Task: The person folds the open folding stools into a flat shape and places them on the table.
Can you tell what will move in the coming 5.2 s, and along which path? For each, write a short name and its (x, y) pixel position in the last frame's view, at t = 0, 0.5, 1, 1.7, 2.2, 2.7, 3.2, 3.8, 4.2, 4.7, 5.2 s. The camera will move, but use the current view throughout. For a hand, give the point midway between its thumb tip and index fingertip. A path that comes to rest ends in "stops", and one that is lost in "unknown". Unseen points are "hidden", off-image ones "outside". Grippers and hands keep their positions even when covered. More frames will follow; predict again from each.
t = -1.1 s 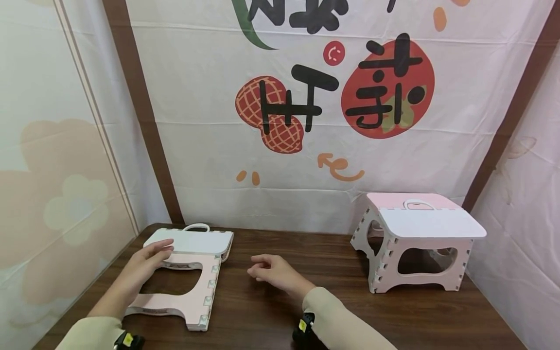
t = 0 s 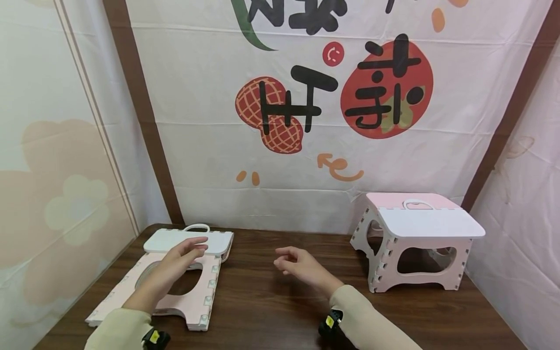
left hand: (195, 244) (214, 249) (230, 250) (245, 251) (259, 250) (273, 248) (286, 246) (301, 245) (314, 244) (330, 243) (349, 241)
right hand: (264, 256) (275, 259) (284, 259) (296, 259) (308, 254) (322, 249) (341, 243) (367, 238) (387, 237) (405, 237) (429, 235)

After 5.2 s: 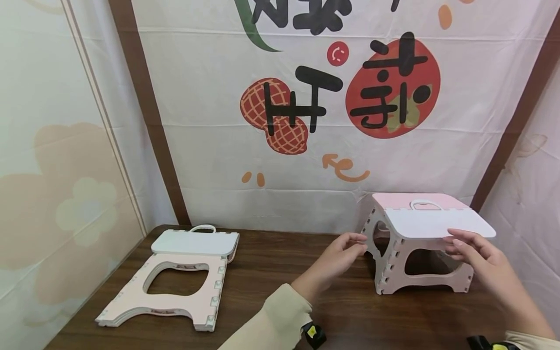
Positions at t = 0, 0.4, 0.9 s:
left hand: (355, 242) (360, 240) (366, 233)
right hand: (436, 236) (445, 239) (453, 238)

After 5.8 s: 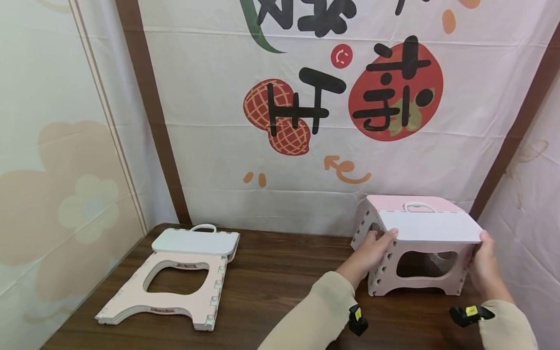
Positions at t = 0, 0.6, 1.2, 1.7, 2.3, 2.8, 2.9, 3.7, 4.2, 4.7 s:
pink and white folding stool: (418, 242) (413, 241) (407, 240) (406, 240) (400, 240) (394, 239) (394, 238) (384, 238) (380, 238) (373, 237)
left hand: (379, 231) (372, 231) (366, 230) (364, 230) (356, 229) (349, 229) (348, 229) (339, 228) (334, 228) (328, 226)

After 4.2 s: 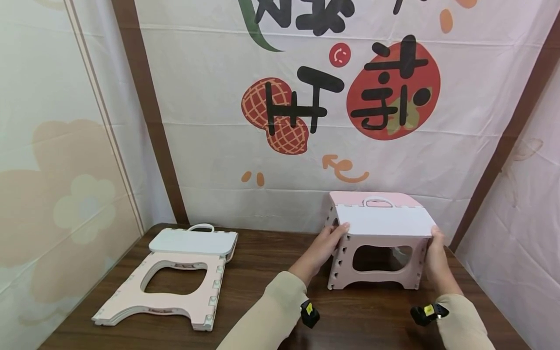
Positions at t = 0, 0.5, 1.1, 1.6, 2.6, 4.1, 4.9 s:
pink and white folding stool: (378, 236) (371, 235) (366, 235) (361, 235) (351, 234) (330, 234) (323, 234)
left hand: (333, 227) (326, 225) (321, 225) (316, 225) (304, 225) (283, 223) (274, 222)
right hand: (418, 221) (413, 222) (407, 221) (403, 221) (390, 220) (365, 219) (357, 219)

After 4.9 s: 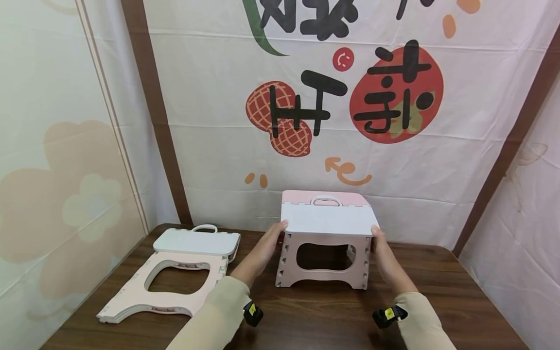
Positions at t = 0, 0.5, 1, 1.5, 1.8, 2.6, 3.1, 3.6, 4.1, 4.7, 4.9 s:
pink and white folding stool: (326, 235) (322, 236) (318, 235) (314, 235) (312, 236) stops
right hand: (359, 221) (355, 221) (351, 222) (348, 223) (346, 222) (345, 222) (345, 222) (344, 224) (343, 234) (337, 248) (335, 254)

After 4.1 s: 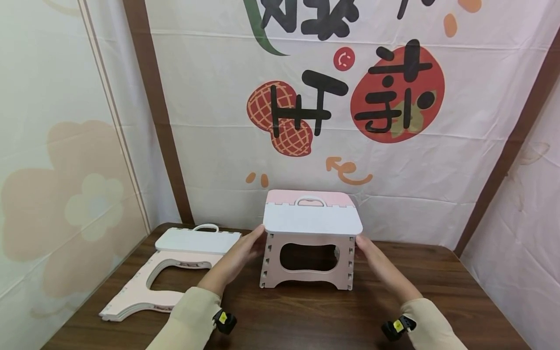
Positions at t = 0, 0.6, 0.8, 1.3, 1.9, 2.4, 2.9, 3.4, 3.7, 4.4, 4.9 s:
left hand: (255, 227) (257, 240) (259, 246) (261, 255) (261, 259) stops
right hand: (344, 233) (338, 248) (336, 253) (333, 259) (331, 262) stops

